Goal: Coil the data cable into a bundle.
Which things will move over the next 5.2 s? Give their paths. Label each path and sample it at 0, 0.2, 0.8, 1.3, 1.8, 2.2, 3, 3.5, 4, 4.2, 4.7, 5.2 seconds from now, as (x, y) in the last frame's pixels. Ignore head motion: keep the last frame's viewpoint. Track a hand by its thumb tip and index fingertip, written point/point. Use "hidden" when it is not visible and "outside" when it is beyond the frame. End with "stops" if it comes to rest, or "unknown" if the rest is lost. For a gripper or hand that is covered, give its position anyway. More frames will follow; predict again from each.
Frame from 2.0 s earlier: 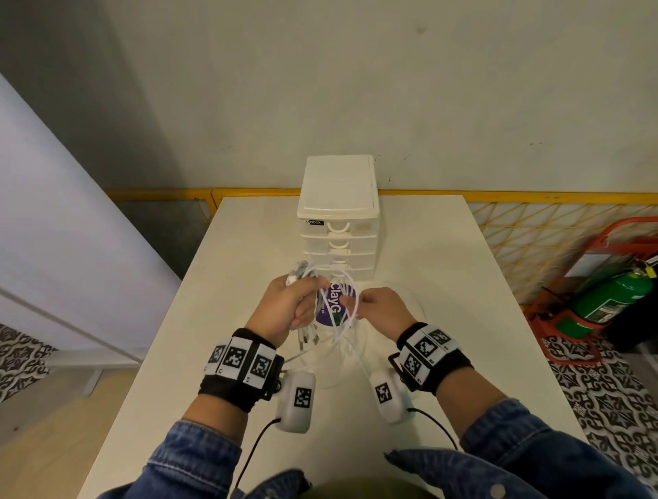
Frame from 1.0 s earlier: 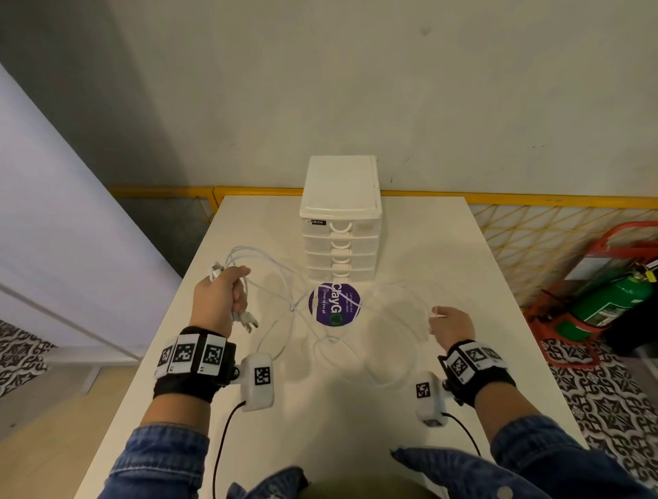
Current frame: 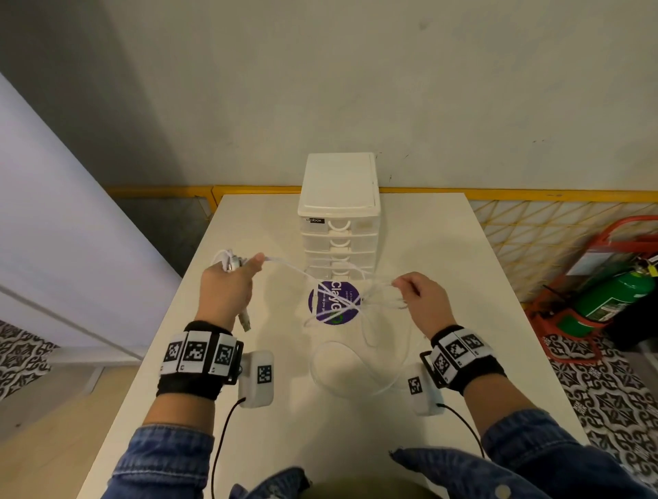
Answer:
white data cable: (317, 286) (299, 261) (314, 271) (334, 284) (315, 228) (270, 246) (335, 289) (337, 286) (348, 284) (339, 272) (241, 217) (219, 218)
left hand: (261, 254)/(253, 264) (218, 246)/(219, 261) (323, 257)/(314, 278) (352, 297)/(330, 316) (269, 174)/(294, 200) (241, 193)/(249, 216) (363, 306)/(340, 317) (343, 266)/(342, 293) (357, 271)/(361, 289) (324, 236)/(340, 255) (201, 169)/(226, 190) (263, 207)/(255, 209)
right hand: (399, 281)/(394, 285) (451, 298)/(446, 294) (327, 289)/(347, 232) (368, 229)/(365, 218) (338, 290)/(338, 298) (322, 319)/(312, 310) (356, 266)/(347, 256) (342, 289)/(337, 268) (351, 275)/(342, 270) (347, 298)/(343, 306) (347, 329)/(336, 335) (321, 336)/(321, 339)

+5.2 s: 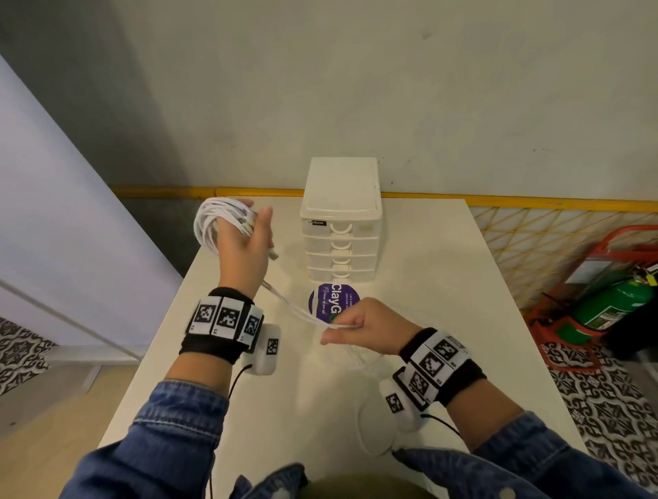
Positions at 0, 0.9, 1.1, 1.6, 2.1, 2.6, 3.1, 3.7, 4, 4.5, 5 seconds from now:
white data cable: (224, 218) (341, 279) (338, 265) (298, 256) (253, 240) (253, 230) (299, 259) (301, 259) (313, 260) (347, 290) (257, 233)
left hand: (267, 207)/(259, 210) (338, 248)/(342, 271) (323, 222)/(336, 248) (255, 204)/(281, 219) (200, 194)/(230, 208) (301, 236)/(285, 248) (321, 272)/(311, 281) (329, 269)/(320, 277) (334, 266)/(322, 276) (357, 273)/(353, 290) (238, 187)/(251, 210)
right hand: (321, 336)/(321, 339) (352, 280)/(341, 272) (350, 283)/(343, 293) (359, 294)/(356, 315) (358, 316)/(347, 321) (315, 304)/(310, 302) (362, 284)/(364, 291) (353, 287)/(381, 227) (341, 282)/(332, 289) (354, 270)/(347, 276) (313, 338)/(321, 335)

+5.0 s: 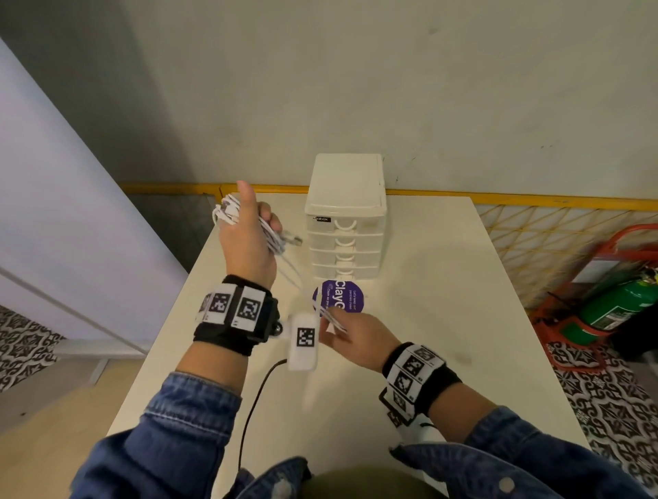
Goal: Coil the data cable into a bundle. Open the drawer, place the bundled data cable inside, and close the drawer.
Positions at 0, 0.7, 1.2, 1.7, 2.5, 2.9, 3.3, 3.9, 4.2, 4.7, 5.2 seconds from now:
white data cable: (262, 228) (331, 287) (337, 277) (335, 277) (342, 278) (333, 254) (350, 266) (338, 271) (315, 296) (338, 298) (399, 242)
left hand: (243, 183)/(256, 205) (354, 295)/(328, 316) (335, 255)/(314, 276) (327, 261)/(326, 283) (337, 272)/(341, 269) (315, 239)/(315, 238) (339, 265)/(333, 254) (337, 287)/(343, 280) (322, 274)/(312, 261) (329, 278)/(337, 279) (334, 273)/(337, 274)
right hand: (317, 333)/(324, 330) (347, 273)/(342, 266) (344, 274)/(332, 263) (375, 251)/(333, 257) (359, 248)/(352, 250) (365, 257)/(344, 252) (393, 248)/(352, 256) (368, 236)/(354, 248) (322, 254)/(321, 264) (345, 252)/(343, 264) (386, 196)/(382, 186)

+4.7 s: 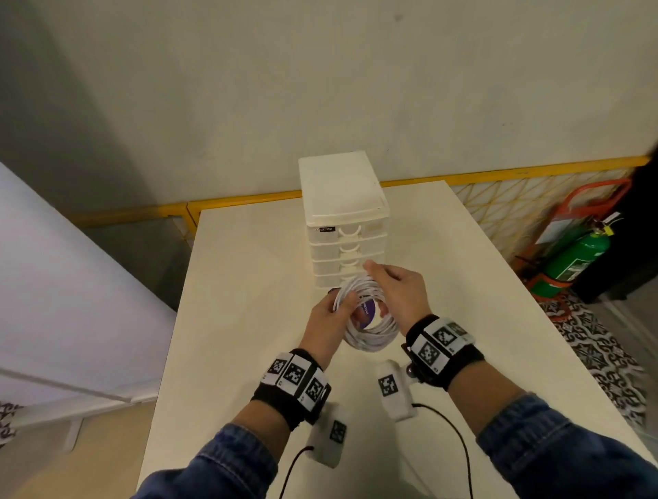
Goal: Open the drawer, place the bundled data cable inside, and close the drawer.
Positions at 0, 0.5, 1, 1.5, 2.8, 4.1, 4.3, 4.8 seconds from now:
white data cable: (366, 312) (412, 241) (410, 248) (407, 248) (397, 263) (356, 290) (357, 290) (352, 298)
translucent plastic drawer: (334, 281) (334, 281) (342, 284) (345, 291) (362, 303) stops
left hand: (353, 292)/(359, 291) (342, 282)/(347, 282) (349, 280)/(351, 281) (352, 298)/(357, 300) (342, 289)/(341, 302) (366, 302)/(345, 278) (369, 299)/(343, 280) (298, 210)/(292, 213)
right hand: (366, 263)/(363, 274) (392, 196)/(383, 186) (385, 211)/(380, 201) (385, 209)/(381, 200) (388, 217)/(395, 222) (368, 313)/(370, 302) (358, 320)/(367, 300) (365, 339)/(362, 296)

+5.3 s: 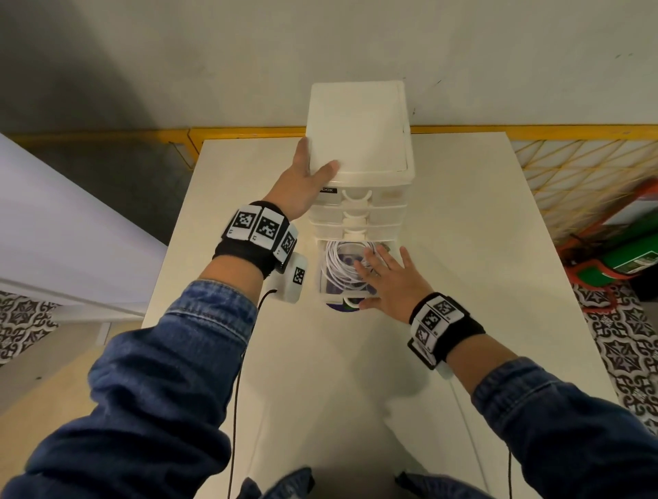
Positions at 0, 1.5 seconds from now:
translucent plastic drawer: (353, 272) (355, 247)
right hand: (357, 301)/(355, 259) (370, 249)/(396, 236)

